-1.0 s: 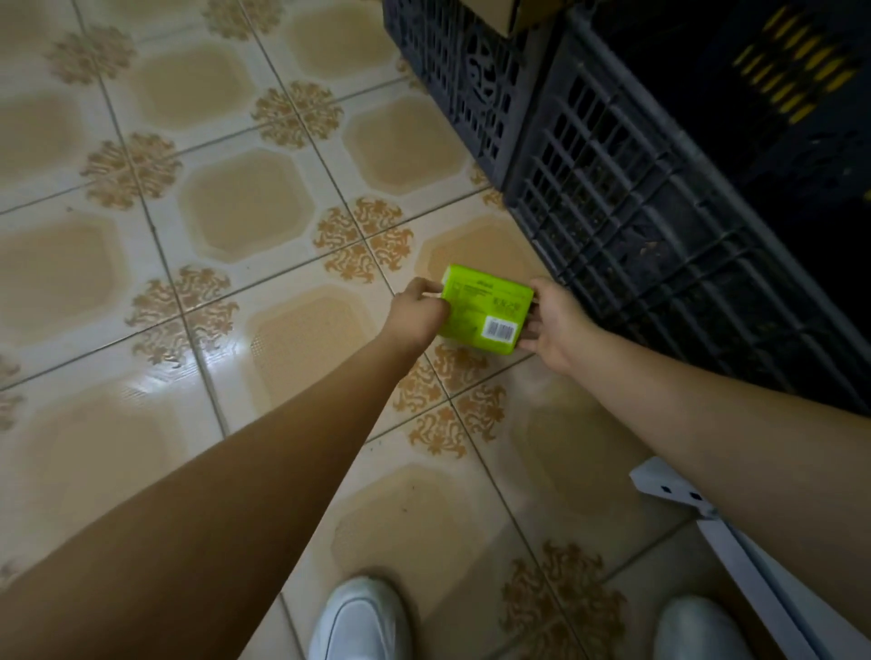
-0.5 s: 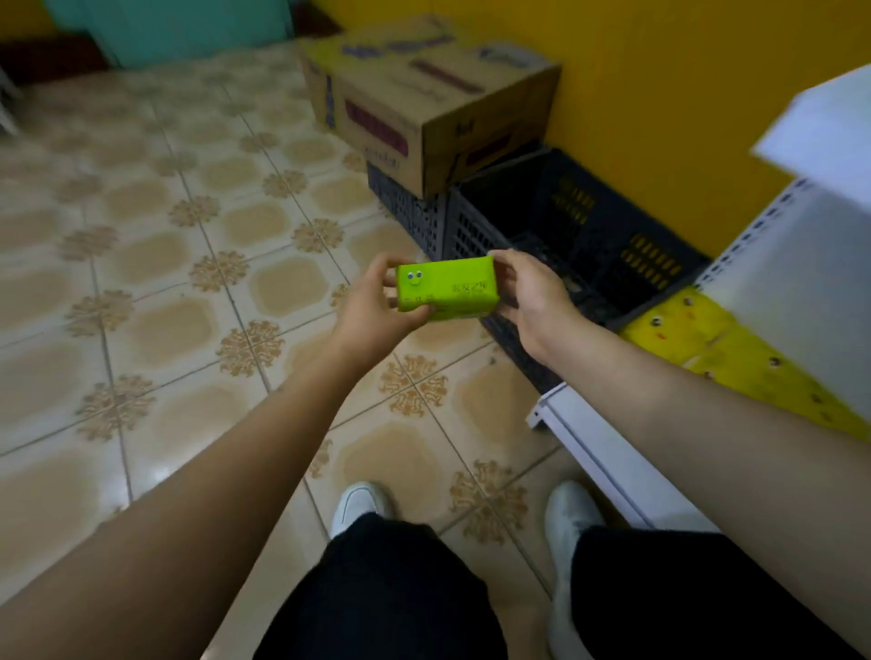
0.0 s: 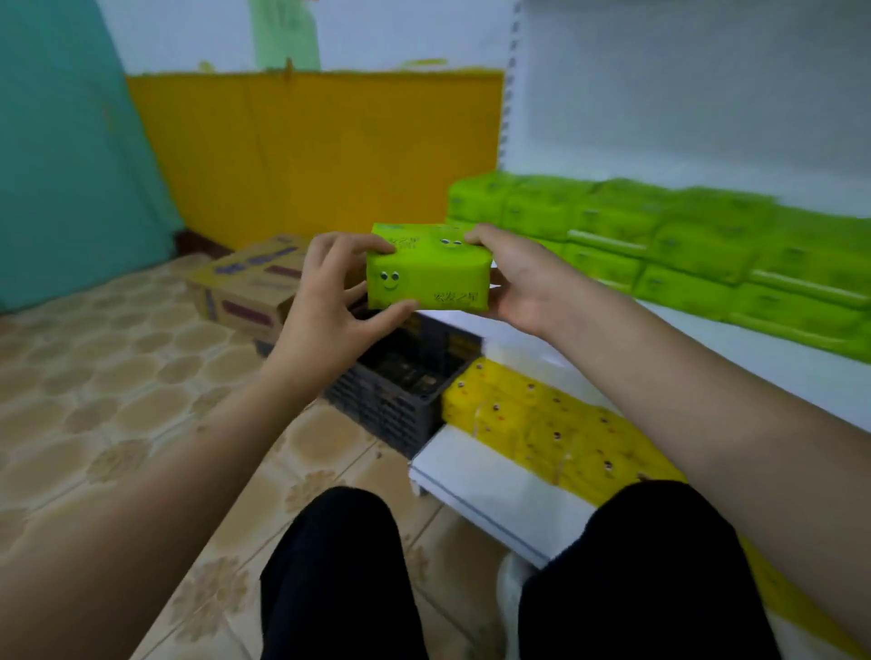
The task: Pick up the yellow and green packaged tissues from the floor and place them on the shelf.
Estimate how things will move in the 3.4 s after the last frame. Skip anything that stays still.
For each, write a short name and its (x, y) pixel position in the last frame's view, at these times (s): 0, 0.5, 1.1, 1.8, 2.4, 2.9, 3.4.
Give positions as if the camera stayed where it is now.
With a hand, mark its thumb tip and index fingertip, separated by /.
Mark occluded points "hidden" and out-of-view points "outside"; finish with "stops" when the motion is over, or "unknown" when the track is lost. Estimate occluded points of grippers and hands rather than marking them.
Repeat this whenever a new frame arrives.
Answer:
green tissue pack: (429, 268) outside outside outside outside outside hidden
left hand: (426, 295)/(407, 248) outside outside outside (853, 350)/(869, 260) outside (662, 511)/(640, 517)
right hand: (481, 238)/(481, 245) outside outside outside outside outside (773, 545)/(797, 569)

